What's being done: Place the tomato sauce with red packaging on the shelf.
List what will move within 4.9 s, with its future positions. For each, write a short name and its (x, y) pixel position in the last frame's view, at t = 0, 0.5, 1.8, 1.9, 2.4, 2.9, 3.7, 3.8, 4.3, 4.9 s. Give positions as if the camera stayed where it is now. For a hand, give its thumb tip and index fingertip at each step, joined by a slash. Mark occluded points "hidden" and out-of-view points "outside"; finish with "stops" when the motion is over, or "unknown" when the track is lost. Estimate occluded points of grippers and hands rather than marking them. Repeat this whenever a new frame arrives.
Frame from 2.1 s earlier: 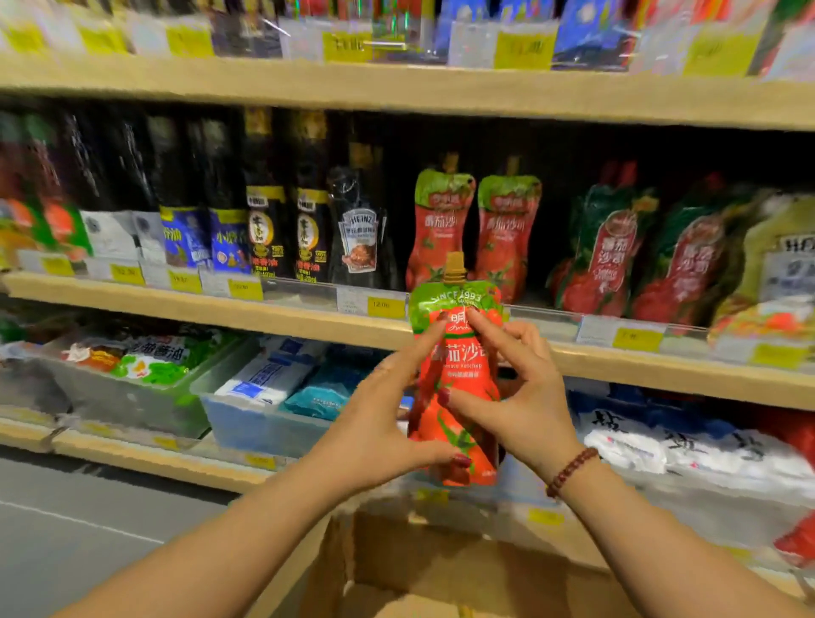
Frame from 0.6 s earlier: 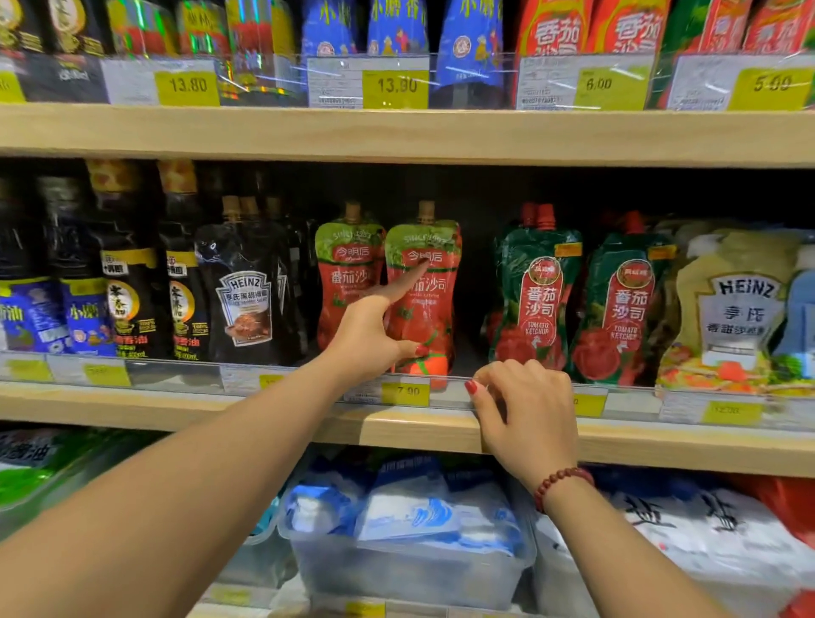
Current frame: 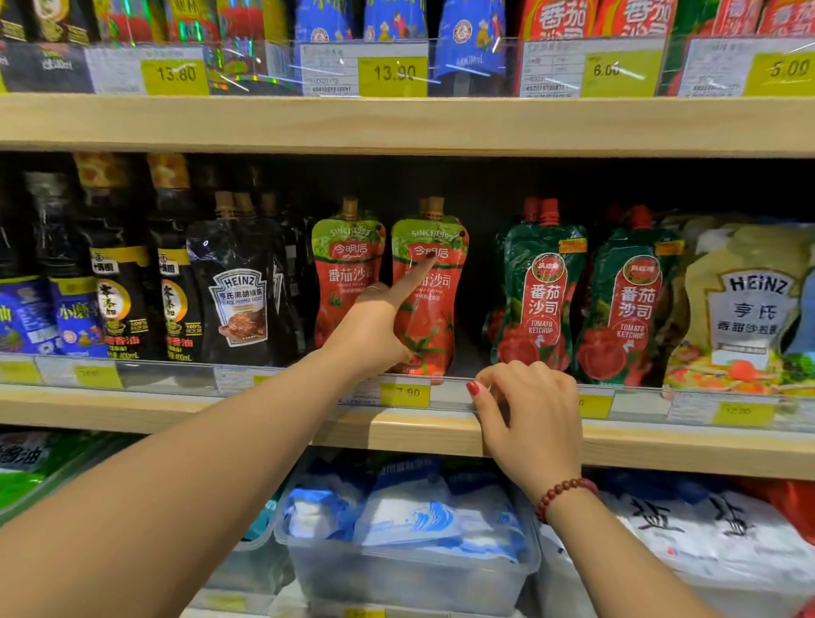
red tomato sauce pouch with green top: hidden hidden outside outside outside outside outside outside (226, 566) (296, 307)
left hand: (411, 352)/(431, 250) (423, 350)/(436, 247) outside outside outside outside outside outside (308, 445)/(316, 423) (314, 267)/(308, 264)
right hand: (476, 383)/(477, 392) (479, 382)/(479, 393) outside outside outside outside outside outside (304, 371)/(283, 360) (445, 375)/(437, 376)

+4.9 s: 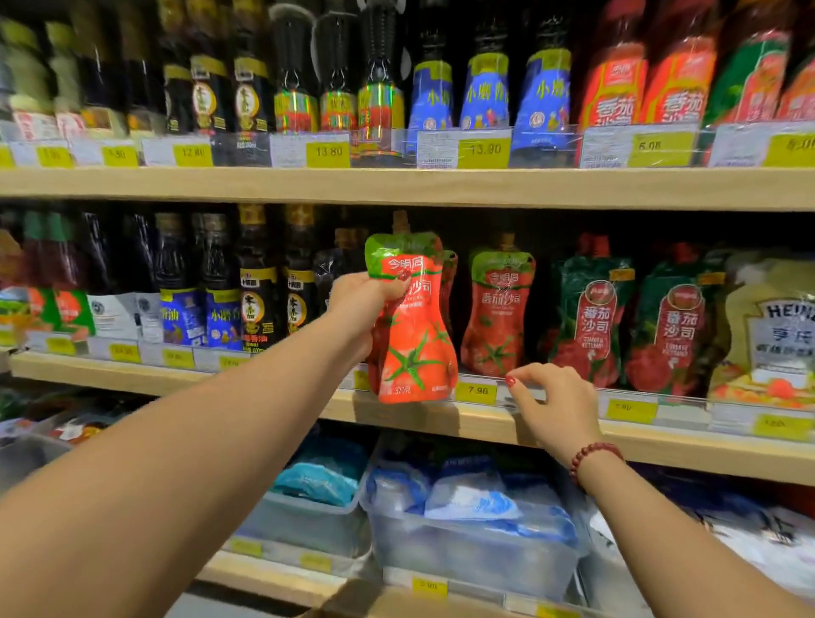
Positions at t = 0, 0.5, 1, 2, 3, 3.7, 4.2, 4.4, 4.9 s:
red tomato sauce pouch with green top: (413, 316) (434, 297) (435, 311) (421, 306) (415, 301) stops
red tomato sauce pouch with green top: outside outside outside outside outside outside outside outside (472, 430)
left hand: (414, 288)/(411, 285) (439, 277)/(437, 268) (433, 307)/(404, 279) (406, 343)/(405, 263) outside/(341, 575) outside outside outside/(380, 613) (483, 494)/(487, 393)
right hand: (510, 378)/(503, 379) (506, 386)/(505, 386) (494, 393)/(507, 385) (491, 393)/(508, 383) (463, 614)/(462, 577) outside outside outside (464, 410)/(481, 338)

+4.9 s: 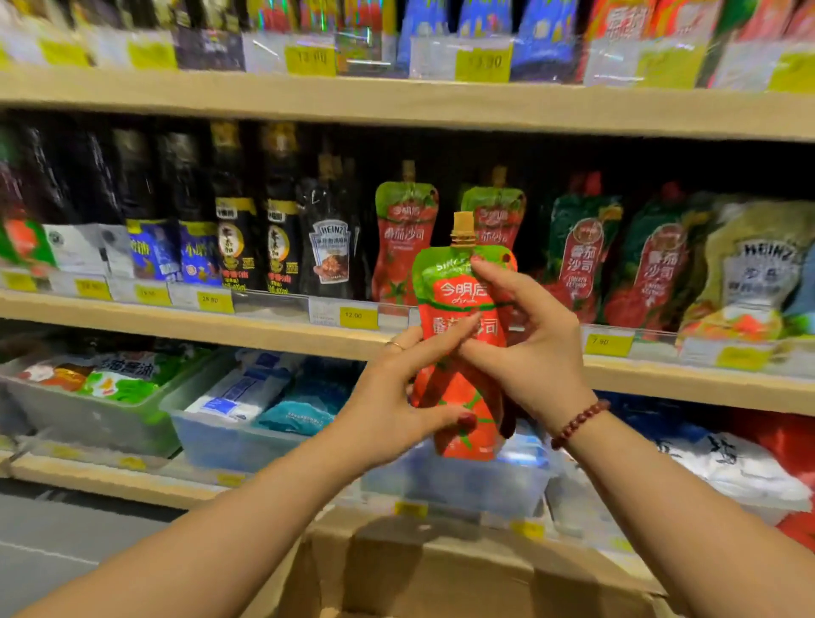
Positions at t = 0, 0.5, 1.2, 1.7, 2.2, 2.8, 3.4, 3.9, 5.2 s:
red tomato sauce pouch with green top: (462, 350) (456, 256) (489, 249) (485, 255) (479, 252) stops
left hand: (470, 411)/(478, 315) (462, 305)/(462, 219) (490, 290)/(499, 218) (481, 310)/(491, 219) (466, 300)/(486, 210) (459, 301)/(489, 216) (455, 282)/(455, 239) (344, 456)/(348, 422) (291, 590)/(305, 545)
right hand: (455, 332)/(474, 260) (547, 291)/(541, 304) (545, 311)/(549, 338) (545, 313)/(548, 336) (545, 312)/(548, 336) (545, 314)/(548, 336) (545, 312)/(550, 338) (461, 409)/(458, 408) outside

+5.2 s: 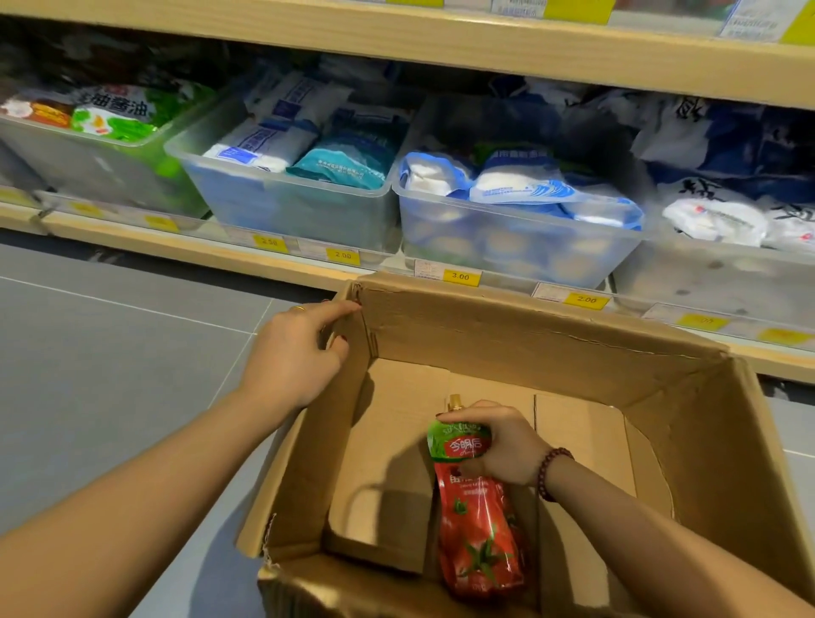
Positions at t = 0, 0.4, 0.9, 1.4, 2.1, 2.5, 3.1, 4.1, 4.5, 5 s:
red tomato sauce pouch with green top: (474, 507) (472, 414) outside outside outside outside outside outside outside outside
left hand: (343, 332)/(354, 295) (371, 319)/(390, 271) (519, 152)/outside outside outside outside outside outside outside (393, 161)/(401, 161)
right hand: (456, 465)/(437, 416) (467, 376)/(450, 350) outside outside outside/(633, 8) outside/(632, 9) outside/(630, 8) outside/(631, 10) outside (603, 182)/(597, 186)

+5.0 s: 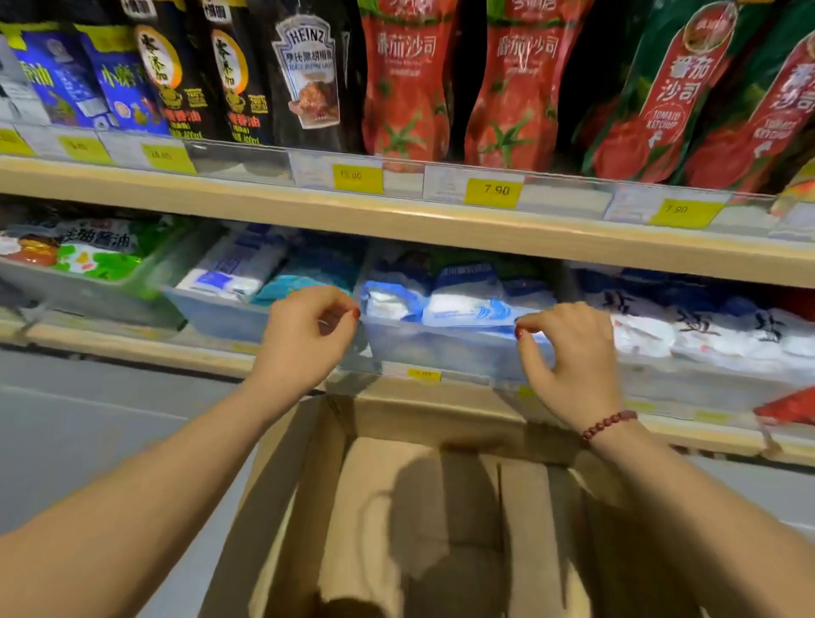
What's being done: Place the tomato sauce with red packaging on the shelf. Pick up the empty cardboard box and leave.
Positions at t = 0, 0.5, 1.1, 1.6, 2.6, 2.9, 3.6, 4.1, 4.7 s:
open cardboard box: (458, 529) (472, 537) (473, 538) outside hidden hidden hidden hidden hidden
left hand: (349, 316)/(356, 317) (296, 506)/(290, 426) (277, 617)/(295, 493) outside/(294, 440) unknown
right hand: (525, 331)/(521, 332) (671, 607)/(660, 513) outside/(701, 579) outside unknown

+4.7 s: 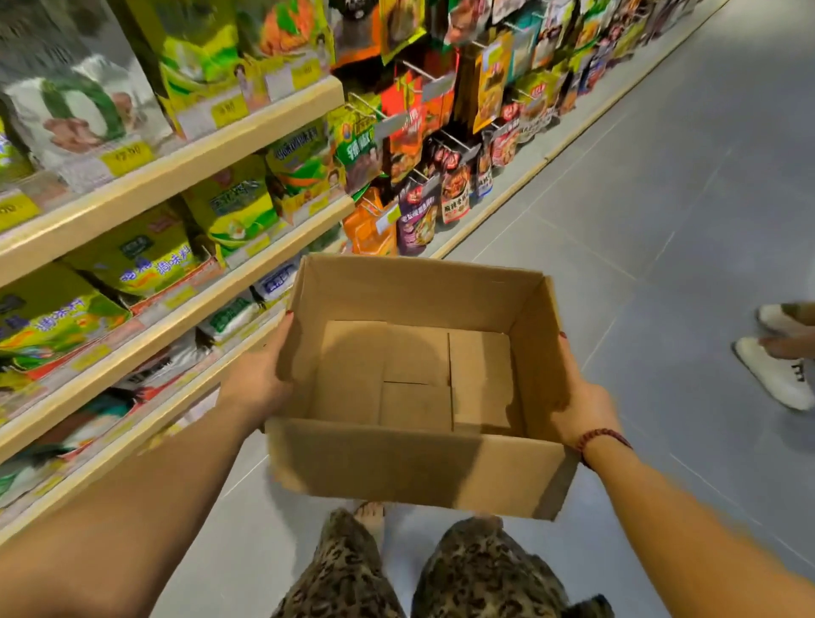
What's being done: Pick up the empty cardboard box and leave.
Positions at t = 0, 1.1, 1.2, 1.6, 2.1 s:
open cardboard box: (418, 384) (416, 363) (412, 368) (401, 384) (402, 386)
left hand: (286, 383)/(291, 308) (368, 434)/(345, 402) (366, 438)/(345, 407) (366, 453)/(345, 426) (378, 459)/(348, 431)
right hand: (556, 400)/(572, 331) (477, 334)/(457, 304) (469, 338)/(449, 311) (456, 357)/(439, 334) (462, 364)/(444, 338)

